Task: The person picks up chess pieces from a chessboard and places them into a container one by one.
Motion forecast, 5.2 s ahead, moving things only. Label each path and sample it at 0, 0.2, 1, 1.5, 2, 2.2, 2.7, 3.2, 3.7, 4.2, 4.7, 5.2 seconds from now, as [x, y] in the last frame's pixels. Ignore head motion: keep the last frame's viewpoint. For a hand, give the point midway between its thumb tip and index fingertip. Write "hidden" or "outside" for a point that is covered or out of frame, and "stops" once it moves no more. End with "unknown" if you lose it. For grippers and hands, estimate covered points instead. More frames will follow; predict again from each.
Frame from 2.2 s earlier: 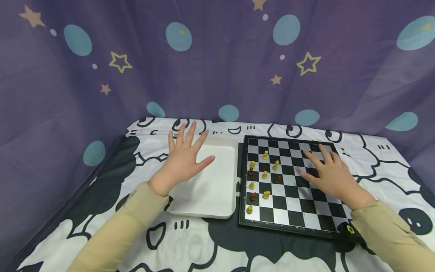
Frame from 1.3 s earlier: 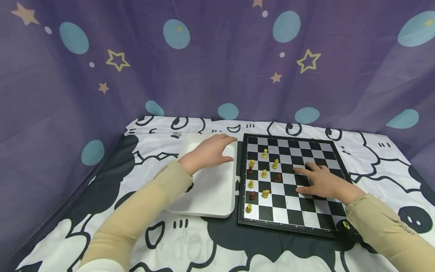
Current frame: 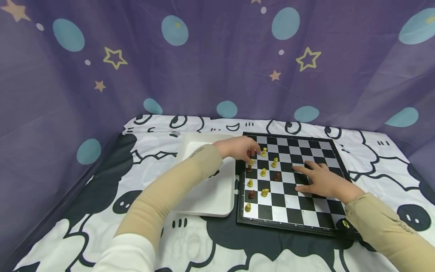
yellow chess piece: [251, 162] [251, 162] [252, 162] [252, 162] [252, 162] [253, 161] [251, 156] [239, 149] [228, 147] [225, 150] stops
left hand: [251, 159] [251, 162] [249, 163] [249, 162] [249, 160] [250, 159] [249, 154] [236, 148] [225, 147] [222, 150] stops

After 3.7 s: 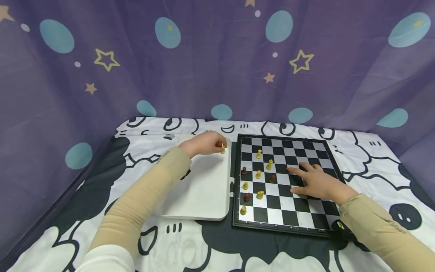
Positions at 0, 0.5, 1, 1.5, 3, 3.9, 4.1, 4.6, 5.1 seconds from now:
left hand: [220, 149] [217, 152] [216, 155] [215, 156] [220, 150] [238, 162] [240, 165] [243, 170] [243, 172]

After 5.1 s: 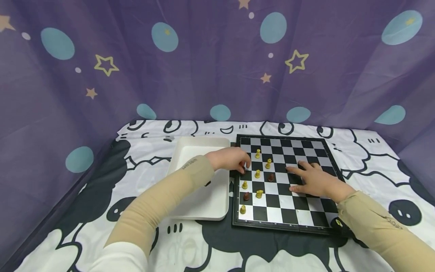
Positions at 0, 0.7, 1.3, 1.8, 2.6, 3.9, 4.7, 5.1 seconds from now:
dark brown chess pawn: [243, 171] [243, 170] [243, 170] [243, 166] [237, 160] [218, 165] stops
left hand: [241, 172] [239, 172] [239, 172] [239, 169] [232, 163] [213, 168] stops

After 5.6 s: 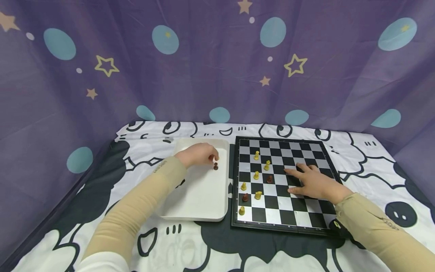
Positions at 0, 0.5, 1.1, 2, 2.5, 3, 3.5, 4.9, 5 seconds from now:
left hand: [210, 163] [210, 161] [217, 160] [231, 170] [237, 178] [240, 182] [239, 186] stops

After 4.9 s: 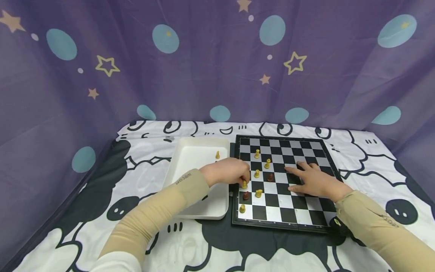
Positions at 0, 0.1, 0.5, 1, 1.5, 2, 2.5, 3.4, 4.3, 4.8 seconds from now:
yellow chess pawn: [244, 184] [244, 184] [243, 180] [239, 170] [229, 166] [222, 169] [220, 173] stops
left hand: [240, 186] [240, 185] [239, 181] [234, 172] [223, 168] [216, 172] [214, 174] [213, 175] [214, 173] [220, 173]

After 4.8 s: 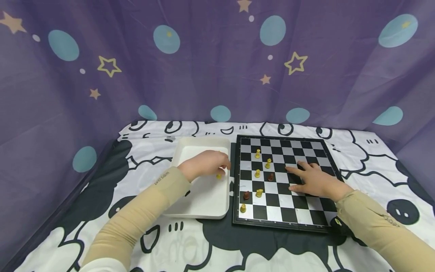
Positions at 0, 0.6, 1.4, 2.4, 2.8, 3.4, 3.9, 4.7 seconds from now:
dark brown chess piece: [246, 196] [246, 196] [246, 196] [246, 196] [246, 196] [246, 195] [246, 194] [245, 187]
left hand: [220, 173] [229, 174] [236, 185] [242, 195] [243, 196] [243, 196] [243, 195] [241, 189]

